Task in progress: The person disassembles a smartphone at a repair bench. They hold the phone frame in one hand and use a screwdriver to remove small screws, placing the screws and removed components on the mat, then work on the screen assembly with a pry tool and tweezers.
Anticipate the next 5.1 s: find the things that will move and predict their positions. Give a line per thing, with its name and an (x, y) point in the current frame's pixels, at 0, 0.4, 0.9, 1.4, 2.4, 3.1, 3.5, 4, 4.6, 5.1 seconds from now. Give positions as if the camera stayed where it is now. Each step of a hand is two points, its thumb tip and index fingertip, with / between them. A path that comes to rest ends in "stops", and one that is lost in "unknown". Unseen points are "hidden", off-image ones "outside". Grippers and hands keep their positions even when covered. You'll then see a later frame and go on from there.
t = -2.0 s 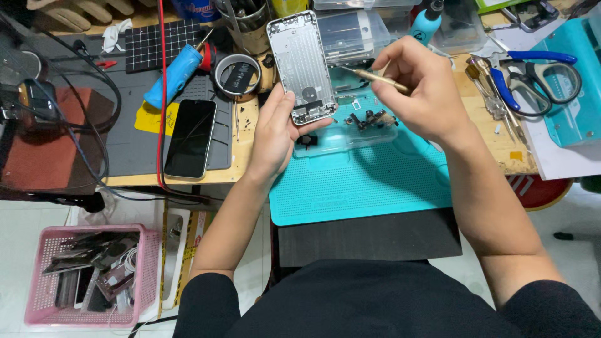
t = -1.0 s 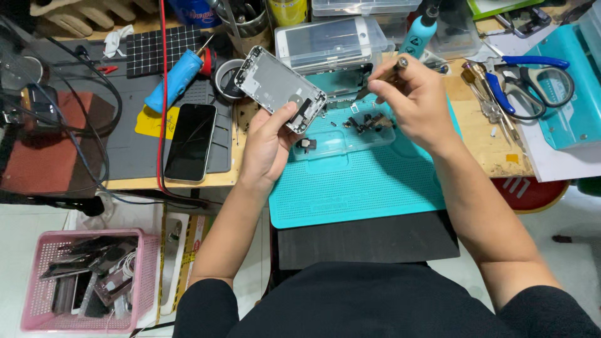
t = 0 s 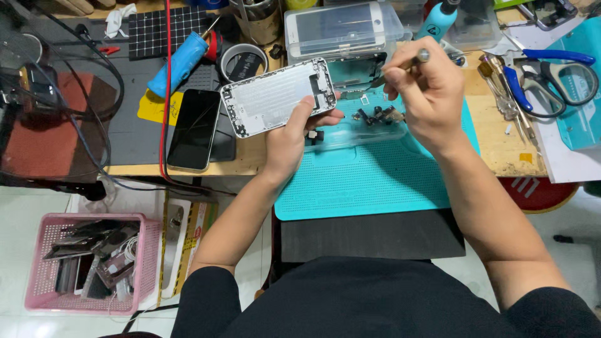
silver phone back housing: (279, 97) (284, 104) (286, 107) (285, 108) (288, 106) (278, 105) (282, 101) (284, 100) (286, 97) (293, 90)
brass precision screwdriver: (398, 69) (387, 85) (386, 87) (381, 89) (362, 97) (353, 95) (357, 92) (364, 93) (371, 96) (378, 73)
small black flex cable component: (316, 84) (321, 87) (324, 90) (321, 89) hidden (304, 81) (311, 81) (317, 84) (322, 89) (332, 94)
left hand: (307, 96)/(327, 89) (317, 103)/(339, 95) (319, 107)/(341, 98) (319, 106)/(340, 97) (310, 95)/(316, 94) (301, 96)/(316, 97) (307, 96)/(322, 96) (312, 97)/(328, 104) (317, 103)/(333, 101) (321, 102)/(337, 91)
right hand: (389, 71)/(389, 76) (379, 87)/(402, 71) (378, 90)/(400, 72) (373, 89)/(391, 78) (345, 97)/(351, 89) (336, 97)/(341, 89) (341, 93)/(350, 85) (355, 95)/(353, 88) (360, 91)/(367, 83) (353, 76)/(366, 43)

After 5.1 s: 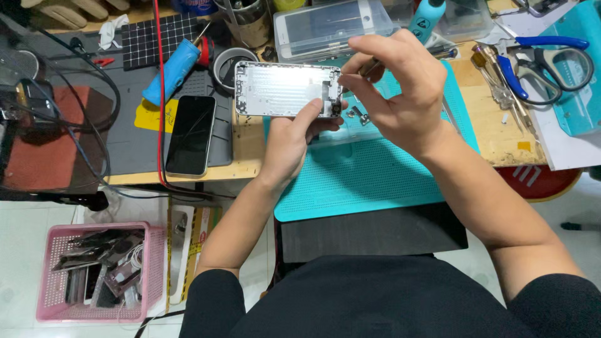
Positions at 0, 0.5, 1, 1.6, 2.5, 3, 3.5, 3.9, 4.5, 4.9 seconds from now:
silver phone back housing: (287, 90) (290, 92) (284, 92) (256, 96) (320, 84) (278, 87) (277, 97) (280, 93) (281, 101) (280, 93)
brass precision screwdriver: (367, 69) (357, 63) (357, 58) (350, 74) (412, 86) (412, 86) hidden hidden hidden hidden
curved metal tweezers: hidden hidden hidden hidden (413, 123) (417, 99) (354, 96) (353, 102) (353, 97) (356, 96)
small black flex cable component: (326, 92) (328, 94) (321, 91) (295, 87) (358, 94) (318, 82) (317, 91) stops
left hand: (316, 100)/(331, 90) (317, 103)/(331, 92) (311, 102)/(326, 96) (286, 100)/(305, 93) (347, 102)/(359, 105) (310, 95)/(330, 93) (308, 105)/(325, 110) stops
right hand: (345, 74)/(355, 39) (342, 84)/(355, 26) (345, 83)/(369, 14) (349, 80)/(351, 74) (412, 105)/(419, 99) (402, 95)/(405, 80) (359, 106)/(353, 91) (362, 109)/(358, 98) (363, 103)/(364, 96) (361, 104)/(359, 93)

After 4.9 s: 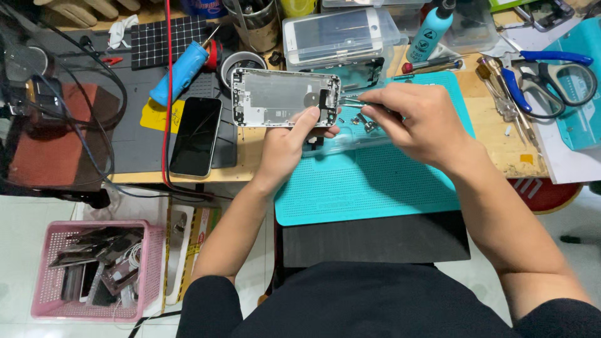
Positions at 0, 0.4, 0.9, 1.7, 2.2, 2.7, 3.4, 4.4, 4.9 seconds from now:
silver phone back housing: (285, 98) (290, 100) (295, 102) (305, 100) (305, 101) (306, 102) (310, 103) (307, 105) (298, 103)
curved metal tweezers: (361, 103) (363, 109) (366, 114) (366, 123) (366, 123) (367, 123) (367, 128) (367, 119) (370, 116)
small black flex cable component: (324, 99) (329, 103) (333, 109) (342, 120) (343, 120) (342, 121) (347, 127) (338, 113) (339, 111)
left hand: (312, 110)/(332, 114) (315, 115)/(333, 119) (320, 119)/(336, 122) (325, 123)/(342, 125) (325, 122)/(341, 123) (320, 113)/(341, 118) (326, 119)/(342, 127) (325, 118)/(342, 123) (315, 112)/(333, 111)
right hand: (366, 111)/(364, 101) (369, 113)/(367, 105) (371, 118)/(365, 110) (373, 124)/(368, 120) (374, 124)/(367, 121) (375, 125)/(368, 119) (377, 130)/(369, 123) (374, 121)/(368, 119) (379, 118)/(376, 114)

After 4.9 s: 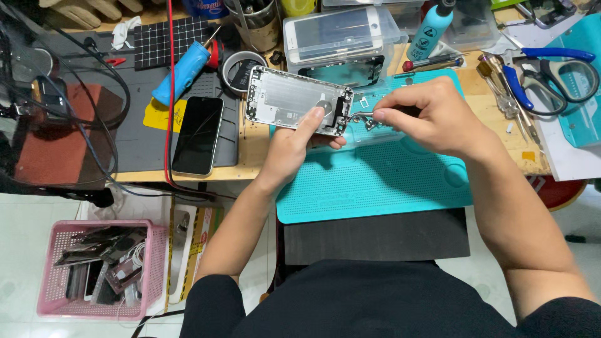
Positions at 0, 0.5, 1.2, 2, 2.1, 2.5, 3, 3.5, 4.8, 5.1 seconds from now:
silver phone back housing: (300, 101) (241, 96) (295, 92) (291, 98) (289, 99) (293, 95) (308, 99) (309, 105) (350, 106) (345, 106)
curved metal tweezers: (371, 115) (380, 101) (378, 116) (379, 112) (378, 112) (411, 76) (390, 83) (394, 88) (411, 72) (407, 81)
small black flex cable component: (340, 109) (350, 96) (355, 104) hidden hidden hidden hidden hidden hidden hidden
left hand: (316, 110)/(334, 110) (262, 91)/(288, 94) (308, 92)/(341, 90) (306, 97)/(332, 92) (305, 97)/(333, 93) (311, 99)/(334, 96) (331, 112)/(340, 104) (334, 116)/(339, 105) (332, 141)/(308, 76) (323, 130)/(303, 77)
right hand: (380, 116)/(377, 112) (385, 106)/(387, 99) (377, 123)/(376, 113) (379, 119)/(379, 110) (378, 120)/(379, 111) (399, 85)/(402, 75) (369, 103)/(370, 104) (371, 109)/(371, 107) (402, 87)/(403, 102) (397, 93)/(402, 111)

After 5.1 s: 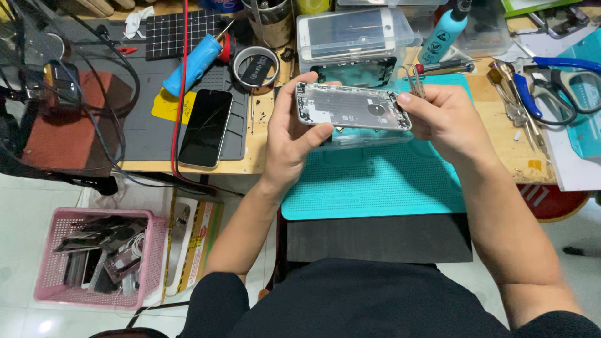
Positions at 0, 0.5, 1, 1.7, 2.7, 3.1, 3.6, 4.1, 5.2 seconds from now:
silver phone back housing: (353, 107) (371, 115) (374, 128) (373, 92) (366, 67) (367, 71) (331, 84) (334, 92) (331, 93)
brass precision screwdriver: hidden hidden hidden hidden (433, 103) (459, 75) (393, 115) (363, 132) (357, 131)
curved metal tweezers: (417, 84) (445, 71) (465, 76) (471, 103) (444, 117) stops
left hand: (331, 129)/(313, 75) (324, 121)/(336, 90) (331, 126)/(340, 120) (348, 119)/(356, 105) (353, 94)/(350, 82) (348, 90)/(351, 69) (328, 81)/(334, 61) (317, 68)/(353, 70) (309, 61)/(357, 78)
right hand: (405, 96)/(409, 115) (421, 89)/(417, 100) (412, 93)/(411, 104) (406, 123)/(428, 123) (434, 113)/(445, 109) (453, 79)/(456, 80) (402, 110)/(411, 107) (359, 140)/(361, 127) (348, 141)/(347, 131)

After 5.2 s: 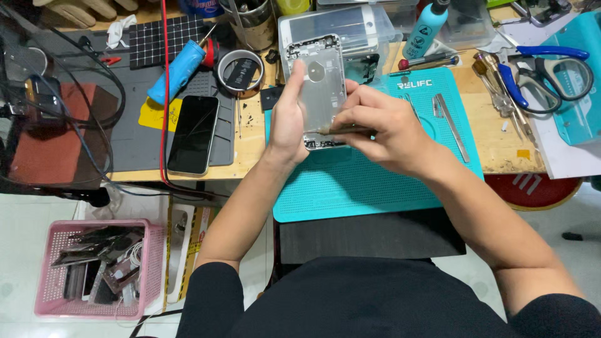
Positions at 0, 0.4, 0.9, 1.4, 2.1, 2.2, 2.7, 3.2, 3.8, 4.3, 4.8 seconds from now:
silver phone back housing: (318, 92) (319, 93) (320, 89) (323, 80) (318, 79) (319, 79) (318, 80) (320, 82) (319, 83) (318, 82) (290, 85)
brass precision screwdriver: (346, 130) (347, 126) (354, 119) (351, 113) (350, 111) (351, 108) (355, 110) (355, 113) (356, 114) (354, 115) (395, 92)
left hand: (294, 61)/(344, 76) (278, 62)/(342, 67) (280, 56)/(342, 61) (285, 49)/(348, 53) (281, 51)/(340, 52) (281, 49)/(340, 51) (280, 51)/(339, 52) (281, 51)/(342, 53) (281, 53)/(341, 52) (280, 53)/(340, 52) (247, 60)/(307, 52)
right hand: (337, 140)/(336, 129) (336, 133)/(341, 126) (337, 124)/(348, 120) (344, 119)/(348, 113) (337, 118)/(340, 111) (337, 116)/(341, 111) (337, 119)/(342, 117) (339, 121)/(341, 119) (339, 119)/(340, 118) (341, 121)/(337, 119) (384, 99)/(385, 90)

